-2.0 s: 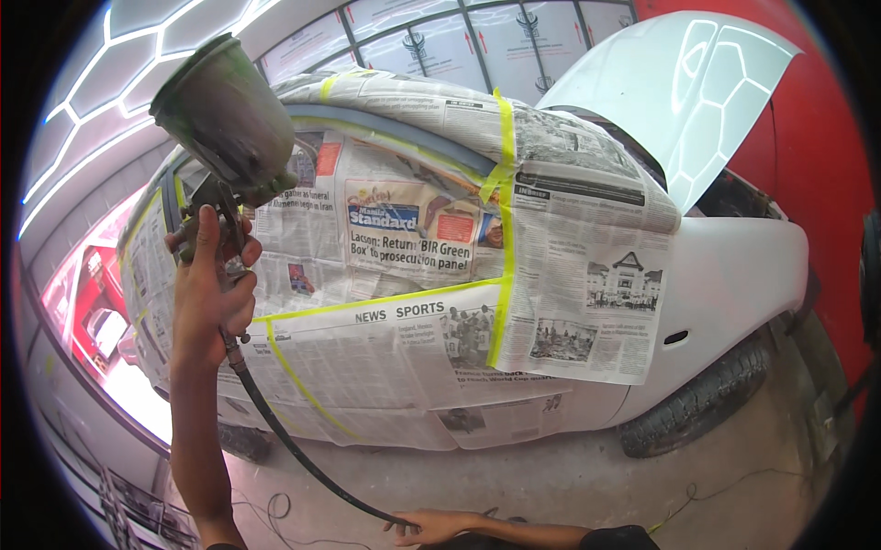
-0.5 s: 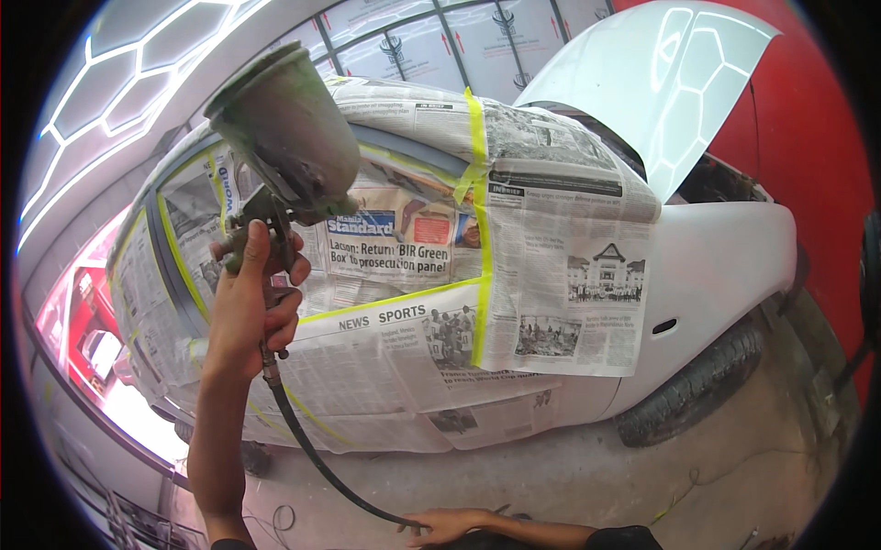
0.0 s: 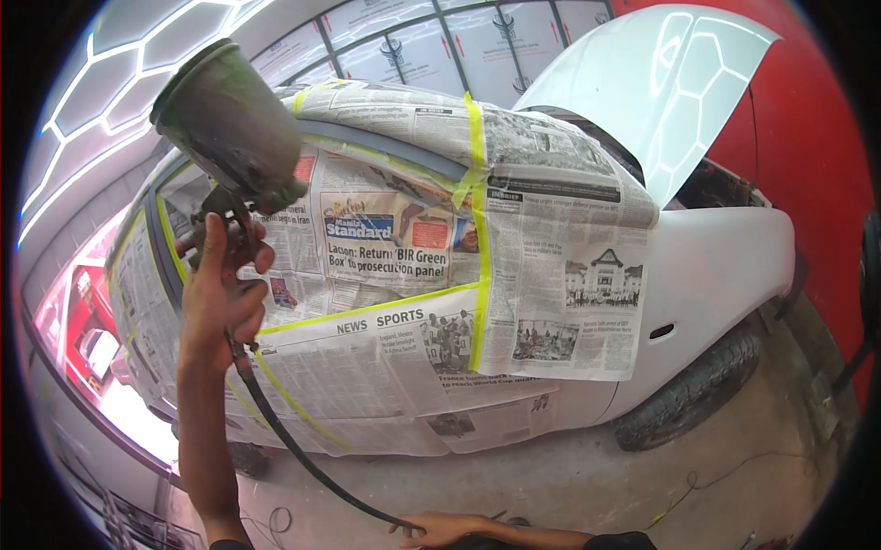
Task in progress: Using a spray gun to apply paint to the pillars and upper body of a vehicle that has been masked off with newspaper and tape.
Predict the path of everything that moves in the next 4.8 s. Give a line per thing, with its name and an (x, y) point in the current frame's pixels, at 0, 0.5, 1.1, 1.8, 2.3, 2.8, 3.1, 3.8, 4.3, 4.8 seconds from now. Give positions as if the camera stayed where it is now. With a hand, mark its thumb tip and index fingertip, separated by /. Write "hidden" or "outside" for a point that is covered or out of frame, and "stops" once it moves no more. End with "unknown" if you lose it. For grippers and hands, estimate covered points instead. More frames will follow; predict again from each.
paint spray gun with green-stained cup: (234, 176) (156, 176) (139, 161) (138, 161) (108, 224) (127, 341) (163, 371) (225, 394) (281, 429) (314, 453)
dark air hose: (299, 455) (270, 445) (261, 426) (251, 407) (265, 429) (269, 496) (267, 502) (290, 499) (345, 504) (414, 501)
left hand: (211, 211)/(263, 235) (141, 206)/(181, 219) (121, 170)/(149, 192) (120, 169)/(147, 185) (94, 240)/(129, 240) (115, 365)/(149, 356) (149, 394)/(180, 392) (213, 412)/(239, 419) (266, 449)/(294, 452) (306, 471)/(326, 483)
right hand: (403, 544)/(392, 531) (407, 533)/(399, 524) (401, 529)/(392, 522) (361, 529)/(360, 520) (361, 526)/(365, 517) (355, 539)/(358, 529) (342, 545)/(348, 538) (324, 543)/(330, 535) (349, 540)/(353, 535) (336, 537)/(342, 534)

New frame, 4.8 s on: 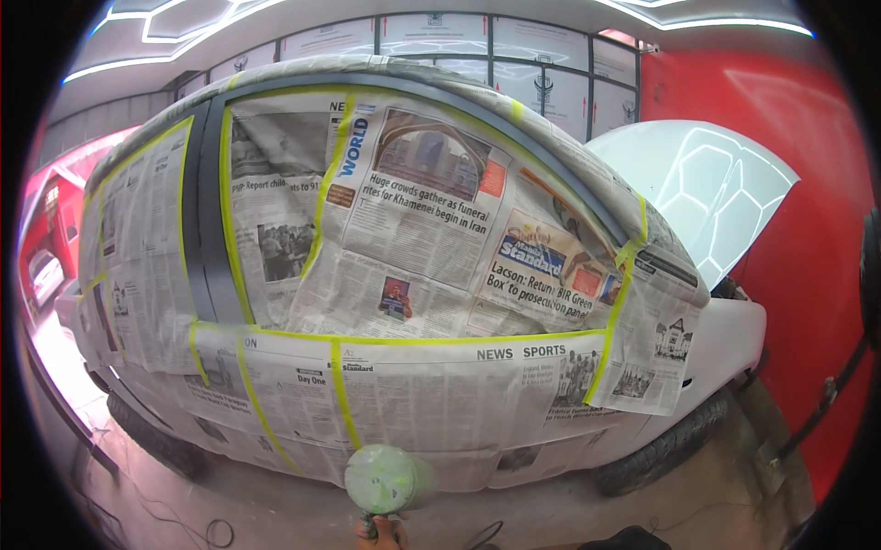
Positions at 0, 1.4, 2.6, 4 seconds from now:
paint spray gun with green-stained cup: (380, 492) (394, 489) (344, 78) (379, 60)
dark air hose: (485, 535) (496, 542) (314, 398) (338, 379)
left hand: (373, 514)/(393, 526) (387, 521)/(393, 522) (329, 94)/(334, 114) (367, 65)/(371, 91)
right hand: outside outside (396, 536)/(388, 525) (411, 530)/(402, 517)

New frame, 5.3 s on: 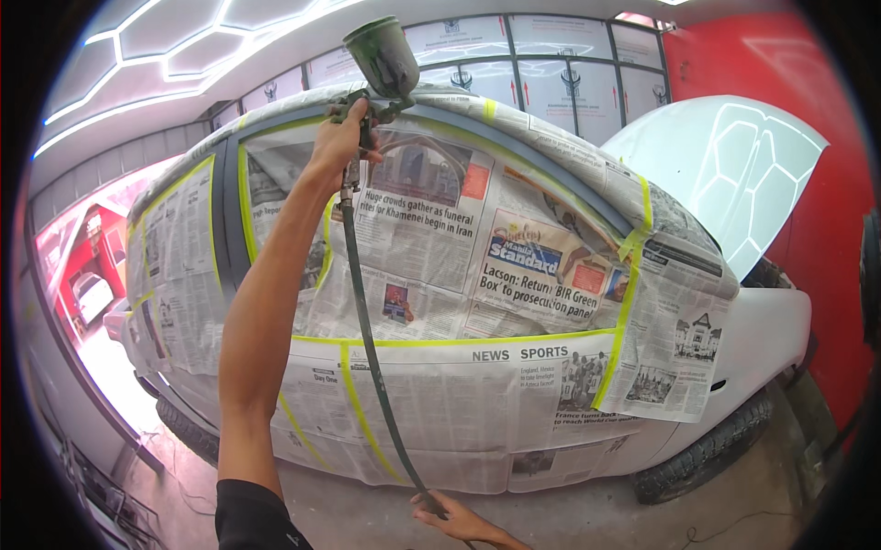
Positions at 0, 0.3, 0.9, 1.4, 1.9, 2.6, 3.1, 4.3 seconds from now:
paint spray gun with green-stained cup: (376, 94) (385, 95) (365, 93) (380, 89) (331, 97) (236, 333) (326, 470) (396, 503)
dark air hose: (374, 368) (375, 366) (370, 364) (367, 366) (357, 379) (321, 519) hidden hidden
left hand: (363, 98)/(377, 119) (373, 95)/(386, 120) (356, 96)/(369, 119) (366, 91)/(381, 118) (319, 102)/(332, 121) (226, 353)/(253, 355) (314, 486)/(327, 485) (383, 538)/(389, 524)
right hand: (417, 513)/(414, 501) (418, 512)/(414, 500) (417, 512)/(414, 499) (417, 515)/(413, 503) (416, 519)/(410, 505) outside (353, 508)/(370, 479) (354, 513)/(394, 475)

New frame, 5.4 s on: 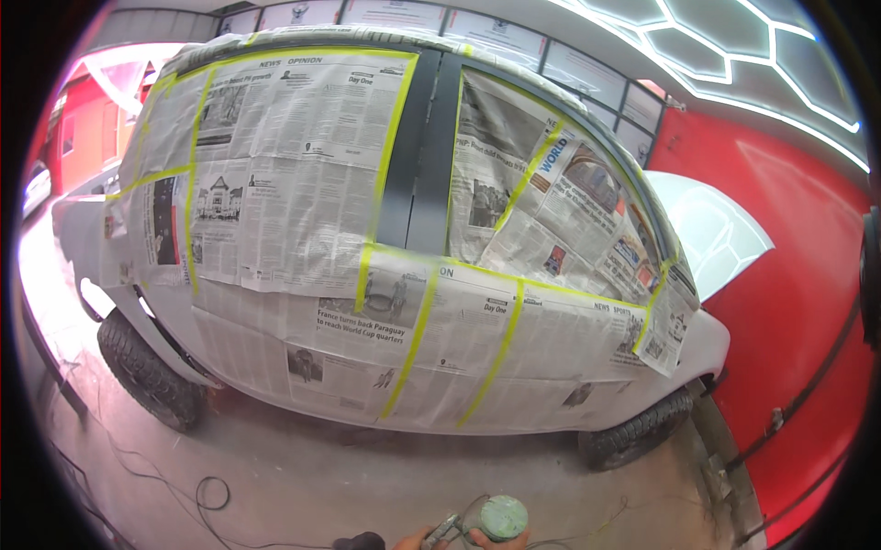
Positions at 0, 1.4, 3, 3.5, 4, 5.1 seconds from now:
paint spray gun with green-stained cup: (489, 522) (207, 451) (135, 59) hidden hidden (156, 48)
dark air hose: hidden hidden (151, 278) (158, 308) (162, 321) (157, 270)
left hand: (442, 548)/(435, 532) (192, 477)/(197, 464) (129, 61)/(131, 76) unknown
right hand: (468, 531)/(491, 507) (178, 446)/(209, 424) (241, 442)/(244, 449) (232, 415)/(240, 428) (235, 428)/(244, 435) (240, 419)/(248, 420)

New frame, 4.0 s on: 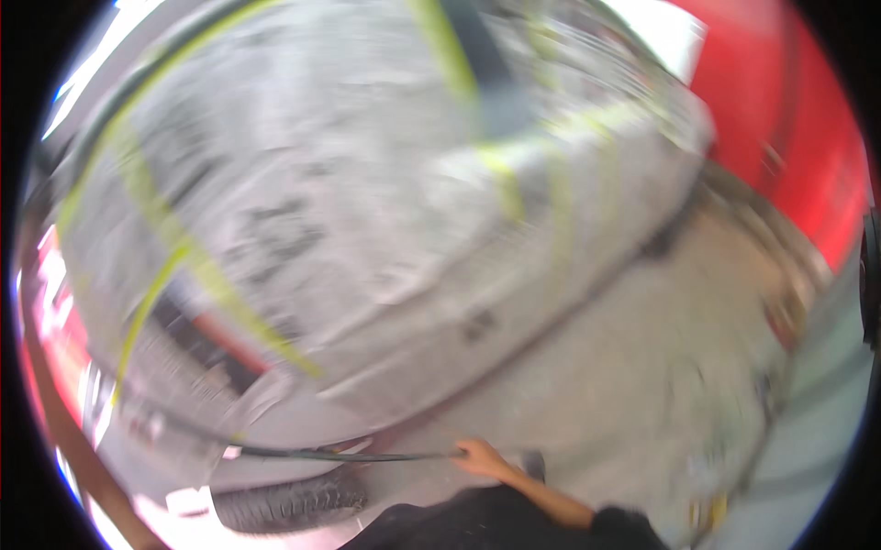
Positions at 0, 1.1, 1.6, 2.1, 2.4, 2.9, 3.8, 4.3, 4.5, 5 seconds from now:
dark air hose: (282, 452) (219, 414) (216, 436) (211, 436) (207, 437) (196, 472) (201, 498) (206, 506) (208, 501) (201, 485)
right hand: (448, 457)/(458, 453) (442, 444)/(445, 438) (439, 453)/(444, 448) (436, 456)/(442, 454) (436, 458)/(444, 458) (438, 465)/(442, 461) (449, 470)/(450, 463) stops

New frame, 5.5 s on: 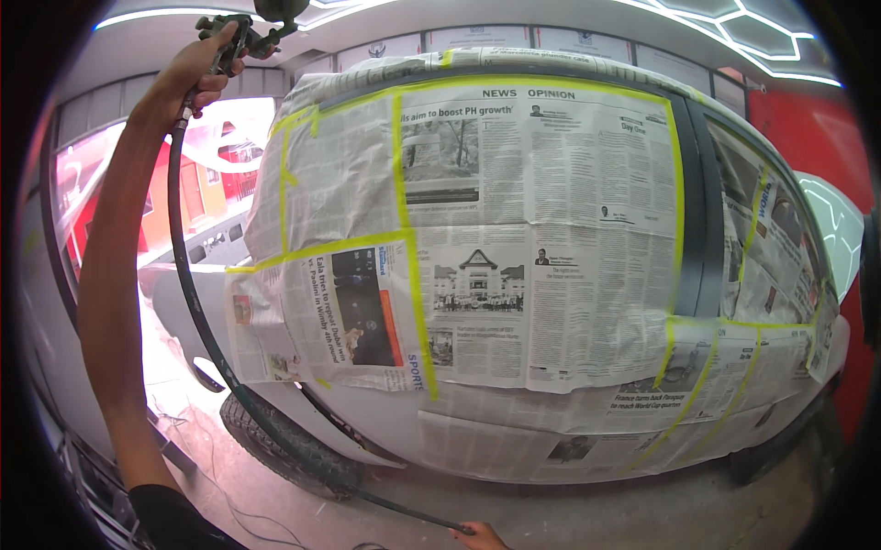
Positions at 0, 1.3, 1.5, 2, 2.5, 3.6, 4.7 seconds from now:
paint spray gun with green-stained cup: (256, 27) (281, 2) outside outside outside outside outside
dark air hose: (224, 371) (222, 377) (220, 375) (225, 384) (261, 375) (309, 350) (387, 348)
left hand: (237, 19)/(242, 47) outside/(272, 14) outside outside outside outside outside
right hand: (450, 531)/(456, 535) (459, 536)/(463, 539) (466, 535)/(469, 539) (477, 542)/(477, 542) (490, 541)/(490, 541) (515, 530)/(516, 531) (518, 542)/(520, 541)

